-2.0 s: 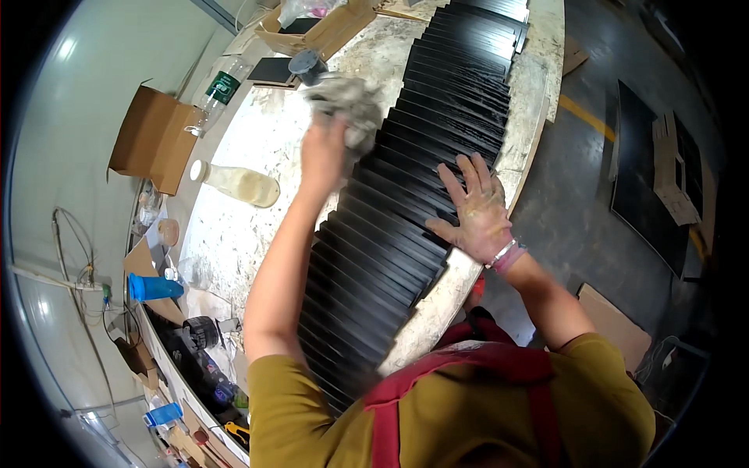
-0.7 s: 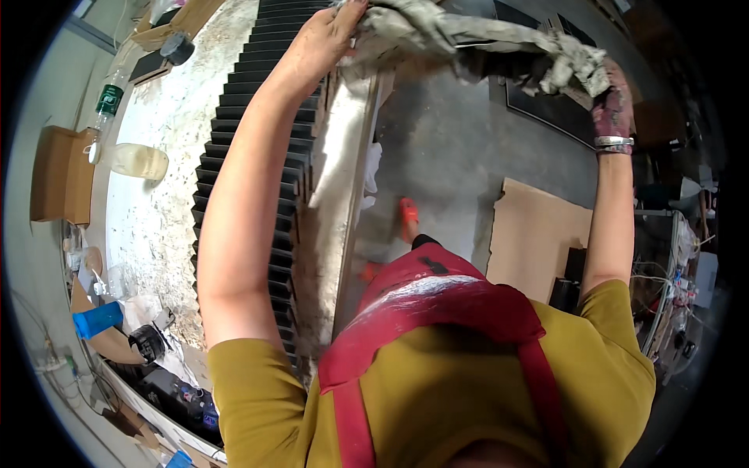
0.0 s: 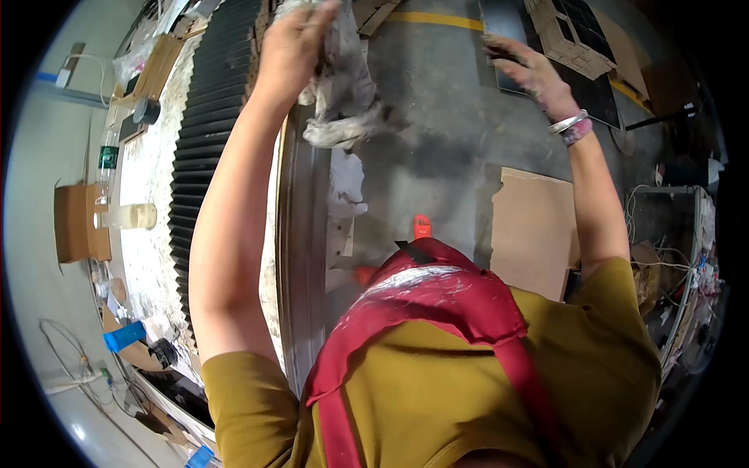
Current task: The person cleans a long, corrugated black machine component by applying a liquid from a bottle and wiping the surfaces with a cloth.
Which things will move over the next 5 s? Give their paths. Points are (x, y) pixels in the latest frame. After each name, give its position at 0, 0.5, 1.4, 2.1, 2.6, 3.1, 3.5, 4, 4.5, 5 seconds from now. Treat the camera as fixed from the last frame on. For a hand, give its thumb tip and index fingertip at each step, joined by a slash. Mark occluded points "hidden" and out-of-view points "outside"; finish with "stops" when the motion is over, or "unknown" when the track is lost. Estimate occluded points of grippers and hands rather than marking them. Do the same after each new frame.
dirty gray cloth: (342, 82) (388, 118) (354, 137) (347, 174) (270, 229) (169, 180) (62, 202) (102, 225) (145, 217) (159, 221)
clear bottle of yellowish liquid with white cap: (129, 216) (129, 216) (129, 216) (129, 216) (129, 216) (129, 216) (129, 216) (128, 232) (127, 251) (131, 275)
left hand: (352, 42)/(344, 42) (326, 64)/(324, 58) (294, 73)/(311, 81) (309, 189)/(329, 173) (229, 238)/(241, 214) (144, 280)/(149, 273) (142, 238)/(142, 237) (152, 220)/(138, 222) (137, 275)/(115, 257) (131, 294)/(119, 267)
right hand: (500, 64)/(488, 36) (418, 96)/(417, 92) (394, 178)/(380, 141) (386, 162)/(352, 151) (293, 220)/(280, 217) (173, 169)/(175, 170) (77, 194)/(62, 196) (119, 236)/(101, 227) (144, 195)/(139, 205) (158, 198)/(150, 209)

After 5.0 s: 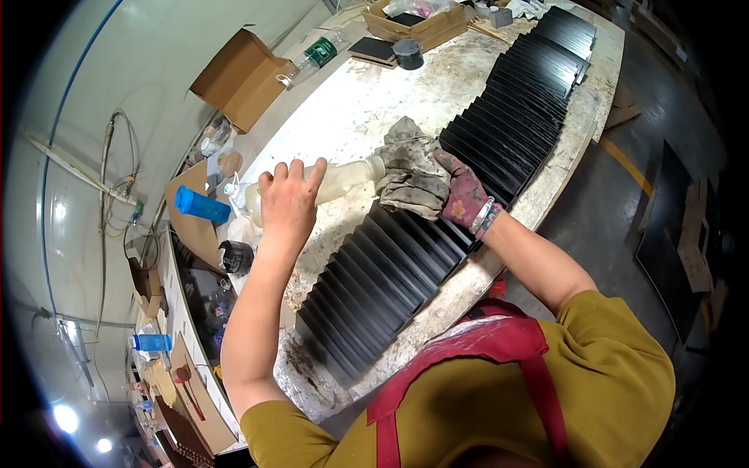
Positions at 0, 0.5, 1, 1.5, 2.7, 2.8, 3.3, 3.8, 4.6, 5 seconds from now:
dirty gray cloth: (412, 170) (411, 161) (401, 148) (420, 156) (282, 298) (305, 335) (308, 323) (320, 335) (317, 303) (330, 327)
clear bottle of yellowish liquid with white cap: (328, 184) (336, 186) (329, 140) (313, 153) stops
left hand: (303, 198)/(321, 163) (306, 200)/(326, 165) (331, 162)/(310, 139) (281, 206)/(252, 199) (384, 357)/(342, 364) (384, 356)/(344, 363) (383, 351)/(343, 363) (379, 353)/(340, 364) (382, 337)/(353, 347) (388, 335)/(345, 360)
right hand: (436, 152)/(408, 149) (430, 146)/(403, 147) (432, 130)/(397, 142) (451, 139)/(425, 143) (297, 302)/(283, 301) (329, 326)/(311, 331) (346, 330)/(329, 336) (348, 332)/(332, 334) (331, 286)/(316, 294) (346, 302)/(333, 316)

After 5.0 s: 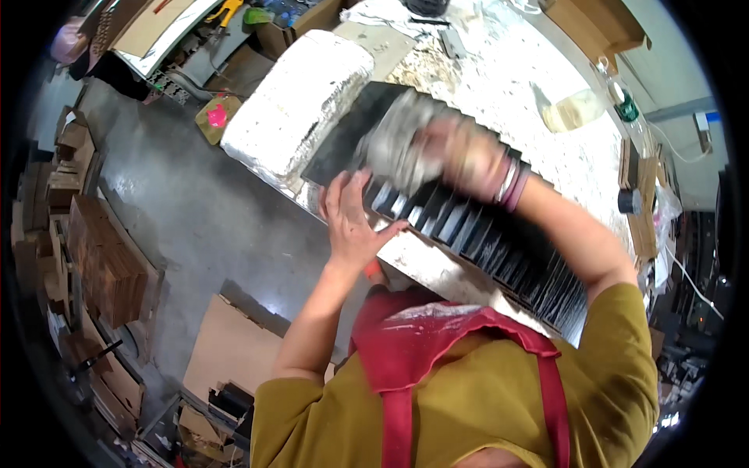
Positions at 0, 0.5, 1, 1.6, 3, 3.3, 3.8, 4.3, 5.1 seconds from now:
dirty gray cloth: (404, 140) (464, 98) (388, 302) (510, 207) (560, 138) (514, 178) (500, 202) (504, 287) (542, 200)
left hand: (409, 221)/(363, 172) (412, 233)/(390, 194) (397, 225)/(386, 194) (411, 244)/(397, 197) (437, 249)/(434, 203) (456, 260)/(448, 216) (467, 271)/(446, 232) (482, 275)/(464, 244) (500, 283)/(507, 259)
right hand: (447, 160)/(427, 145) (479, 138)/(473, 114) (409, 310)/(397, 299) (566, 203)/(552, 160) (558, 159)/(558, 142) (506, 222)/(510, 177) (496, 244)/(494, 221) (517, 299)/(510, 282) (554, 226)/(556, 208)

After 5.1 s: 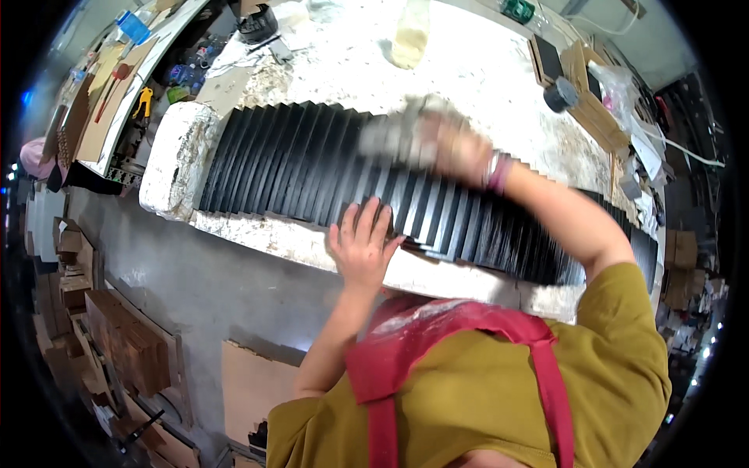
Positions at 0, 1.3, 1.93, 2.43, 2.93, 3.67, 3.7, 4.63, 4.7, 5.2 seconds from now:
dirty gray cloth: (404, 136) (432, 234) (487, 173) (507, 114) (489, 198) (564, 130) (569, 132) (531, 216) (533, 200) (553, 185)
left hand: (400, 239)/(385, 211) (420, 251)/(399, 219) (445, 273)/(449, 239) (460, 275)/(443, 237) (459, 266)/(441, 230) (480, 270)/(476, 235) (462, 263)/(462, 222) (513, 253)/(535, 229) (519, 214)/(538, 192) (540, 195)/(547, 180)
right hand: (434, 156)/(426, 136) (449, 279)/(432, 253) (502, 201)/(490, 170) (513, 148)/(510, 123) (498, 229)/(492, 218) (580, 128)/(567, 121) (590, 131)/(576, 126) (497, 255)/(530, 228) stops

